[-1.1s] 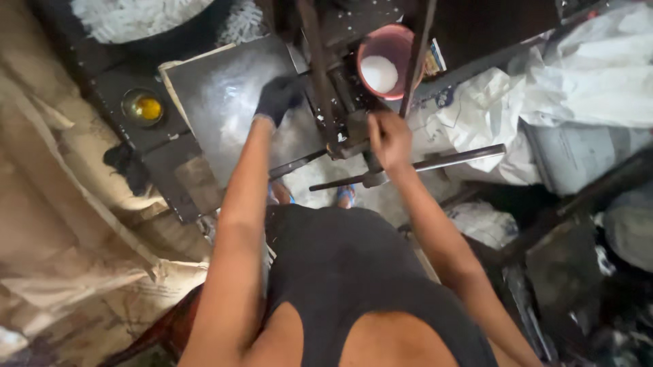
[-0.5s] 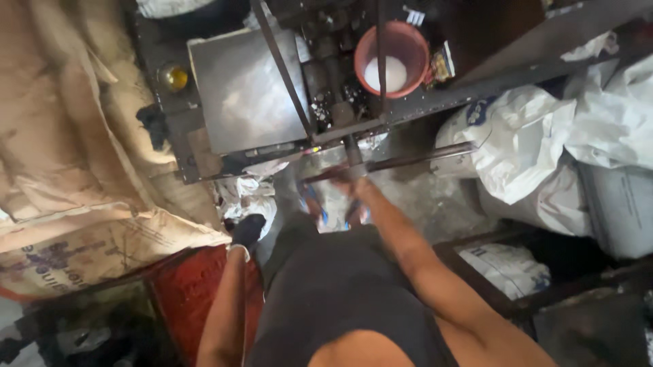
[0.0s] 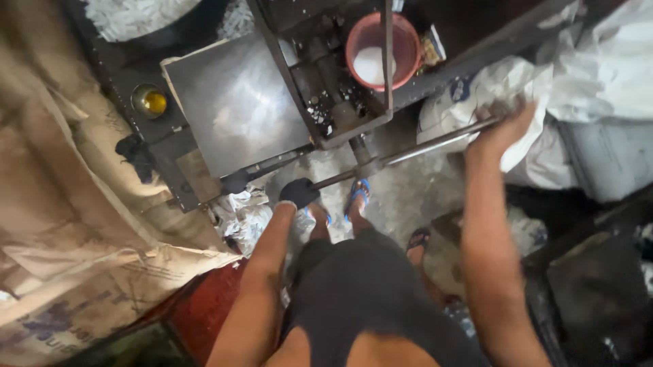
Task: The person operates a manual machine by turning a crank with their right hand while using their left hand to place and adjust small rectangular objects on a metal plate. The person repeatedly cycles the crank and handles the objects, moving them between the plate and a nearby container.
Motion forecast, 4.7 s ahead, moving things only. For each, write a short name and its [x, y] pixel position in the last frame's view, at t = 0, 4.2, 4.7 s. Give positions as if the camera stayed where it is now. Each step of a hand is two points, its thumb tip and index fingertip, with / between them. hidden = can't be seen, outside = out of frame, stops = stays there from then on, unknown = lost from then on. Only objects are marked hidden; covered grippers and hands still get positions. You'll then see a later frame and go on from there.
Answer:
long steel crank bar: [403, 156] [387, 176] [404, 171]
left hand: [320, 198]/[312, 191] [321, 209]/[309, 210] [322, 203]/[314, 204]
right hand: [515, 108]/[495, 104] outside [527, 114]/[517, 124]

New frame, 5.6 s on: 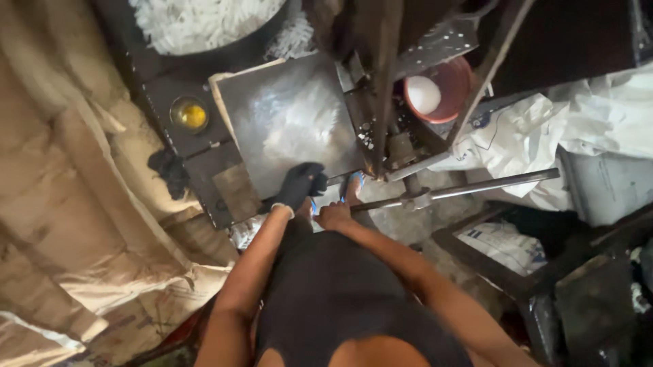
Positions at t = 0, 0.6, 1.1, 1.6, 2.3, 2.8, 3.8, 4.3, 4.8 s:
long steel crank bar: [439, 194] [454, 207] stops
steel mold block with pins: hidden hidden hidden [291, 132] [277, 142] [277, 142] [280, 149] [310, 149] [314, 138]
flat steel mold plate: hidden hidden hidden [305, 135] [304, 167] [327, 123] hidden hidden hidden
left hand: [320, 166]/[324, 169] [349, 119]/[338, 103] [337, 76]/[320, 58] [302, 149]/[272, 133] [287, 203]/[281, 183] [327, 134]/[317, 121] [293, 174]/[265, 124] [289, 129]/[310, 128] [324, 163]/[312, 109]
right hand: [312, 220]/[322, 218] [412, 81]/[409, 83] [387, 78]/[383, 76] [369, 164]/[366, 160] [294, 182]/[311, 136] [392, 152]/[393, 147] [396, 136]/[399, 133] [405, 142]/[408, 138] [404, 141]/[405, 138]

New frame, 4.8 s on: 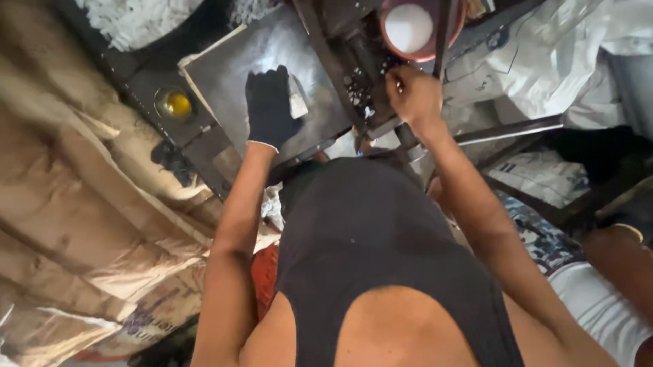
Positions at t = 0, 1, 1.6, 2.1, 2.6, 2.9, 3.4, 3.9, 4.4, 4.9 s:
steel mold block with pins: [292, 100] [293, 113] [266, 121] [257, 122] [253, 131] [238, 131] [242, 141] [268, 126] stops
white molded plastic piece: hidden hidden hidden [284, 126] [204, 36] hidden hidden hidden hidden hidden
left hand: [308, 125]/[282, 69] [295, 133]/[288, 92] [247, 101]/[239, 93] [231, 107]/[229, 99] [269, 162]/[227, 136] [255, 157]/[211, 134] [250, 151]/[223, 139] [296, 154]/[286, 152] [339, 51]/[329, 44] [304, 130]/[290, 118]
right hand: [387, 86]/[389, 82] [388, 89]/[389, 85] [274, 121]/[279, 124] [297, 125]/[297, 128] [222, 43]/[221, 50] outside [259, 126]/[226, 120] [302, 154]/[294, 146] [394, 96]/[397, 93] [337, 139]/[333, 119]

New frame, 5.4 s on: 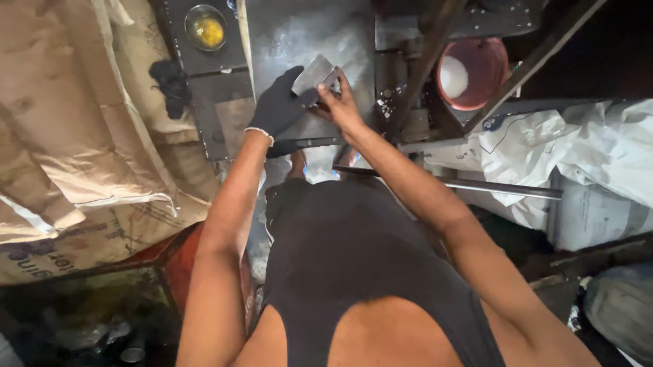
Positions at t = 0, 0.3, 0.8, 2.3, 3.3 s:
long steel crank bar: [449, 181] [449, 181] [449, 181] [409, 160] [426, 168]
steel mold block with pins: [313, 77] [316, 70] [374, 23] hidden hidden
flat steel mold plate: [328, 84] [327, 78] [387, 25] hidden hidden
left hand: [311, 93]/[295, 66] [322, 91]/[299, 57] [373, 43]/[359, 5] [314, 125]/[313, 116] [334, 180]/[323, 177]
right hand: [322, 86]/[339, 69] [357, 115]/[355, 107] [428, 99]/[432, 98] [402, 139]/[393, 133] [539, 123]/[538, 143]

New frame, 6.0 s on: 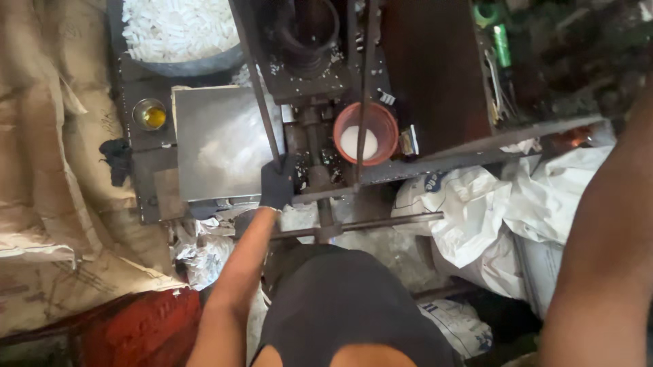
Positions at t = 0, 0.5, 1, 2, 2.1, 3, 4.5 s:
long steel crank bar: [352, 225] [352, 225] [351, 233] [338, 238] [317, 235] [363, 234] [363, 234]
left hand: [293, 158]/[299, 165] [285, 186]/[282, 179] [277, 245]/[264, 230] [284, 229]/[281, 228] [288, 222]/[284, 227] [277, 147]/[275, 138] [238, 159]/[215, 143]

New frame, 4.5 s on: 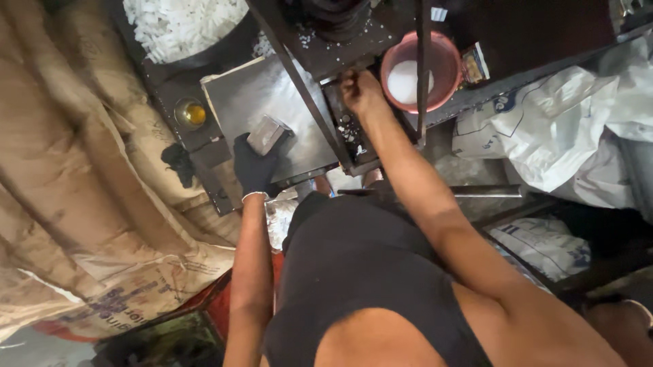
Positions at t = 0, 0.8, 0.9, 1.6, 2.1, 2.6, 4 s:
steel mold block with pins: [266, 136] [260, 134] [259, 133] [243, 140] [243, 140] [243, 140] [272, 148]
flat steel mold plate: [279, 142] [273, 138] [272, 137] [269, 148] [274, 160] [297, 105] hidden
left hand: [275, 146]/[248, 135] [275, 142]/[244, 131] [275, 141]/[244, 131] [239, 168]/[244, 166] [279, 178]/[265, 155] [301, 109]/[296, 95] [247, 130]/[266, 124]
right hand: [354, 66]/[354, 65] [429, 51]/[425, 54] [426, 50]/[422, 60] [257, 162]/[275, 119] [269, 176]/[278, 139] [355, 133]/[359, 130] [365, 123]/[370, 122]

